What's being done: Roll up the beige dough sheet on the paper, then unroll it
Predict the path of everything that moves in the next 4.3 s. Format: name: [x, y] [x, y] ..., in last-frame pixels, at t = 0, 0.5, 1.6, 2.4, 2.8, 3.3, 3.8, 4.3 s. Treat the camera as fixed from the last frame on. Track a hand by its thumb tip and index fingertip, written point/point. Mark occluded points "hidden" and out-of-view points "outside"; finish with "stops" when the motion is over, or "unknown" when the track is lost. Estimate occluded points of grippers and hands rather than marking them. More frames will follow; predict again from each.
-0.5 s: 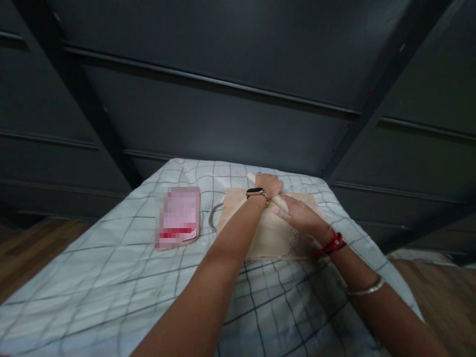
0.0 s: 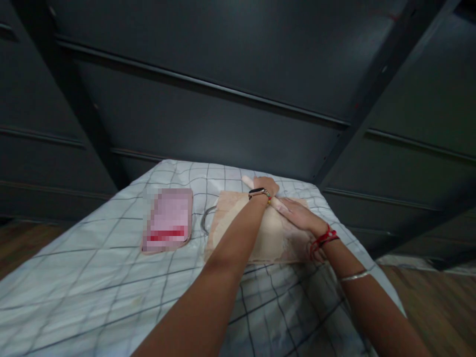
wooden rolling pin: [273, 202] [259, 207] [256, 212] [255, 214] [259, 217] [258, 222] [257, 225] [255, 226]
right hand: [276, 206]/[270, 202] [257, 228]/[259, 207] [268, 208]/[262, 205] [265, 206]/[266, 194] [268, 204]/[270, 190] [269, 211]/[265, 204] [262, 213]/[259, 203] [259, 213]/[255, 200]

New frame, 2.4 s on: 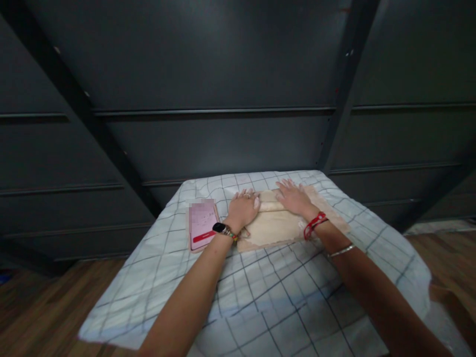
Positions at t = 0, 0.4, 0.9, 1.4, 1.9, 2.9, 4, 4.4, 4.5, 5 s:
wooden rolling pin: [270, 206] [273, 208] [274, 213] [274, 215] [272, 216] [273, 216] [271, 212] [272, 217] [271, 213] [271, 208]
left hand: [258, 202]/[258, 197] [262, 204]/[260, 198] [261, 208]/[260, 208] [264, 210]/[263, 207] [265, 211]/[264, 205] [265, 210]/[263, 207] [261, 204]/[259, 199] [262, 210]/[259, 205] [260, 204]/[257, 200] [259, 204]/[256, 200]
right hand: [277, 198]/[275, 188] [279, 196]/[278, 184] [281, 201]/[276, 197] [276, 204]/[271, 197] [272, 204]/[267, 194] [275, 205]/[270, 195] [277, 197]/[275, 189] [276, 206]/[271, 197] [278, 198]/[276, 188] [279, 196]/[278, 186]

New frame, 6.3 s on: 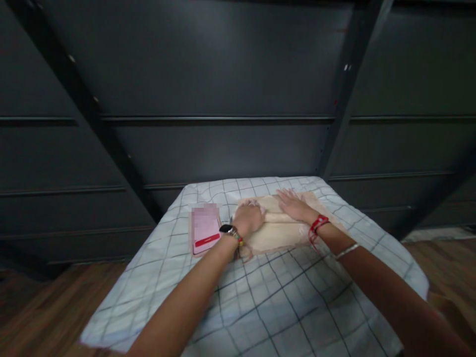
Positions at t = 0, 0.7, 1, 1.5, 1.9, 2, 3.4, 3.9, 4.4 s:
wooden rolling pin: [274, 217] [275, 222] [274, 233] [275, 222] [276, 223] [275, 227] [275, 222] [273, 214] [270, 219]
left hand: [262, 216]/[257, 217] [266, 220]/[262, 217] [266, 224]/[265, 220] [264, 218]/[261, 219] [265, 219]/[261, 221] [266, 221]/[263, 223] [262, 205]/[260, 210] [262, 197]/[259, 204] [260, 213]/[258, 214]
right hand: [280, 209]/[276, 198] [280, 212]/[277, 200] [278, 217]/[274, 205] [283, 214]/[278, 201] [284, 214]/[279, 201] [284, 218]/[278, 205] [281, 205]/[278, 195] [280, 192]/[279, 189] [278, 219]/[277, 213]

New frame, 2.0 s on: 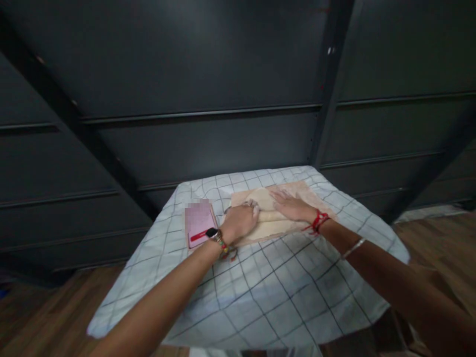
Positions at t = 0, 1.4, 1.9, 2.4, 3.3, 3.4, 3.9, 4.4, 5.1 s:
wooden rolling pin: [267, 216] [268, 212] [266, 204] [263, 209] [249, 206] [248, 204] [248, 204] [251, 211] [253, 216]
left hand: [257, 211]/[255, 214] [254, 197]/[253, 202] [254, 189]/[252, 197] [253, 204]/[252, 206] [237, 198]/[237, 201] unknown
right hand: [275, 207]/[270, 195] [273, 195]/[270, 186] [271, 183]/[271, 180] [270, 209]/[269, 204] [252, 191]/[251, 188] [251, 185]/[252, 185] [251, 187]/[253, 190] [258, 206]/[258, 201] [260, 218]/[262, 206]

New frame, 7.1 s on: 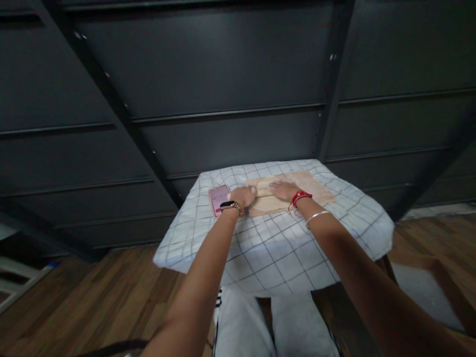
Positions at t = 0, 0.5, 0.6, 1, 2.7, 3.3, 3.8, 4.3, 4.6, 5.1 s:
left hand: [254, 188]/[252, 193] [254, 193]/[252, 195] [255, 190]/[253, 193] [253, 180]/[253, 180] [255, 188]/[251, 191] [253, 200]/[250, 203] [252, 188]/[248, 191] [248, 173]/[245, 178] [247, 169]/[245, 173] [252, 179]/[250, 182]

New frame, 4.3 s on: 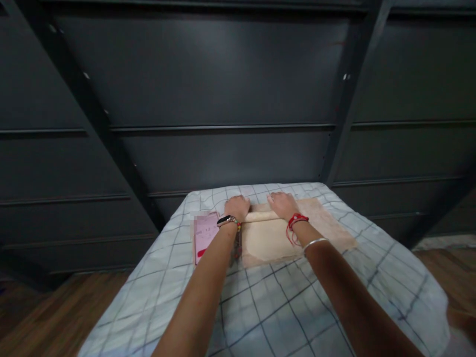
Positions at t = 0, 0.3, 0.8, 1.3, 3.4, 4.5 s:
wooden rolling pin: [260, 216] [259, 212] [260, 217] [265, 226] [256, 210] [254, 209]
left hand: [246, 198]/[243, 203] [246, 193]/[243, 197] [251, 205]/[248, 209] [257, 223]/[252, 226] [247, 200]/[245, 204] [244, 195]/[243, 198]

